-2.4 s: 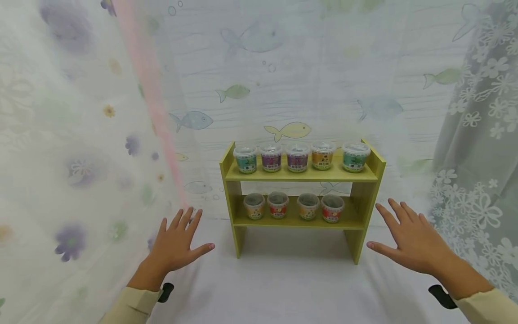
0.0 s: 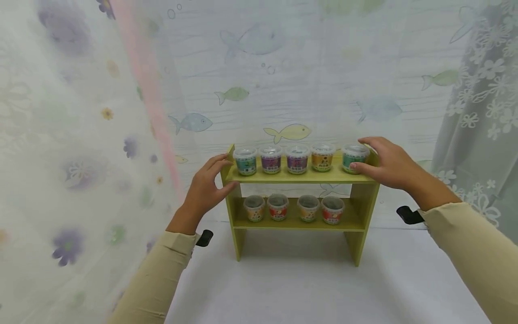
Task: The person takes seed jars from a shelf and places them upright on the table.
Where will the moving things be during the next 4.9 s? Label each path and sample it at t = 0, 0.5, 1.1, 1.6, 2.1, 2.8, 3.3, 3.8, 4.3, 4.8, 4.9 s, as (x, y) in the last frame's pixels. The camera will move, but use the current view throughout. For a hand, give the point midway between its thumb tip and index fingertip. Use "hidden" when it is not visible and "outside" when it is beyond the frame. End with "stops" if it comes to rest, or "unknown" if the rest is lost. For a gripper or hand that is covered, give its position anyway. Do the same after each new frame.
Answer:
seed jar with teal label: (355, 158) (354, 159) (354, 160) (351, 163) (350, 164) (336, 171) (315, 189) (294, 210) (277, 226) (262, 246) (260, 249)
right hand: (352, 154) (350, 149) (348, 148) (344, 154) (342, 154) (330, 163) (309, 183) (287, 205) (271, 222) (256, 241) (255, 244)

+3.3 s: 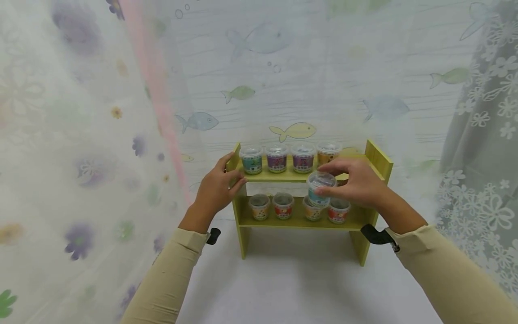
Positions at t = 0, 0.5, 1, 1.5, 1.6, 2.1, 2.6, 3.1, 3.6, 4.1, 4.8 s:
seed jar with teal label: (321, 188) (300, 209) (283, 225) (268, 244) (265, 247) (260, 262) (255, 273) (252, 280) stops
right hand: (314, 182) (293, 204) (276, 220) (262, 239) (260, 242) (254, 257) (248, 271) (246, 279) (246, 281) (247, 279) (254, 253)

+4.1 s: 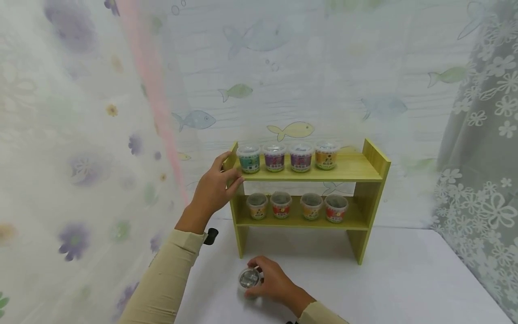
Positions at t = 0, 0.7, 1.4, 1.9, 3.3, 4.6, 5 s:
right hand: (244, 278) (252, 252) (265, 223) (282, 194) (325, 140) (325, 145) (326, 147)

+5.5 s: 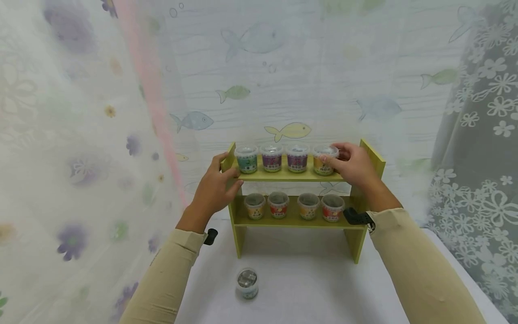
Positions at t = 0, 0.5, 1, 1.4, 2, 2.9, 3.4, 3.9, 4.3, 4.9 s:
seed jar with orange label: (325, 160) (326, 163) (323, 166) (322, 170) (310, 196) (288, 235) (279, 254) (276, 270) (275, 278) (271, 280)
right hand: (324, 150) (324, 153) (322, 157) (320, 163) (307, 190) (285, 231) (278, 252) (273, 268) (272, 275) (269, 278)

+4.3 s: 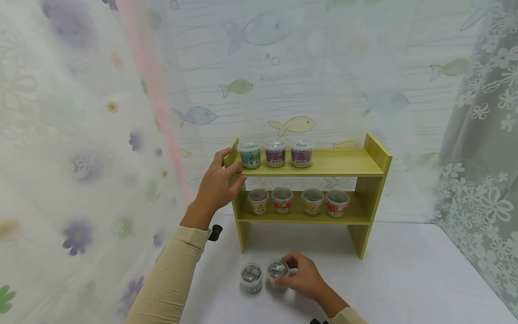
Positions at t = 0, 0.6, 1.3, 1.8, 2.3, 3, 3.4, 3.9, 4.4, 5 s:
right hand: (275, 271) (273, 274) (270, 274) (269, 273) (270, 273) (270, 262) (274, 247) (277, 227) (277, 211) (278, 189)

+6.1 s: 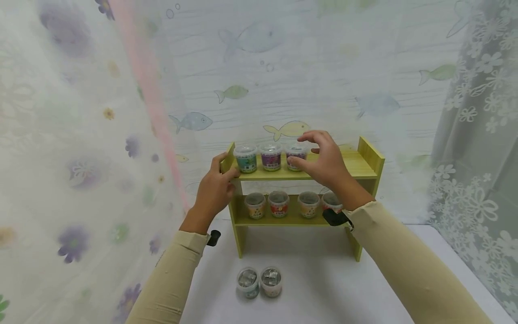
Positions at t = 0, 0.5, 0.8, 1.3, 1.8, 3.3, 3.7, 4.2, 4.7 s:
seed jar with purple label: (296, 157) (296, 157) (297, 156) (297, 157) (298, 158) (302, 162) (304, 164) (309, 168) (312, 171)
right hand: (291, 150) (292, 143) (291, 145) (292, 146) (293, 148) (297, 152) (299, 154) (302, 158) (305, 164)

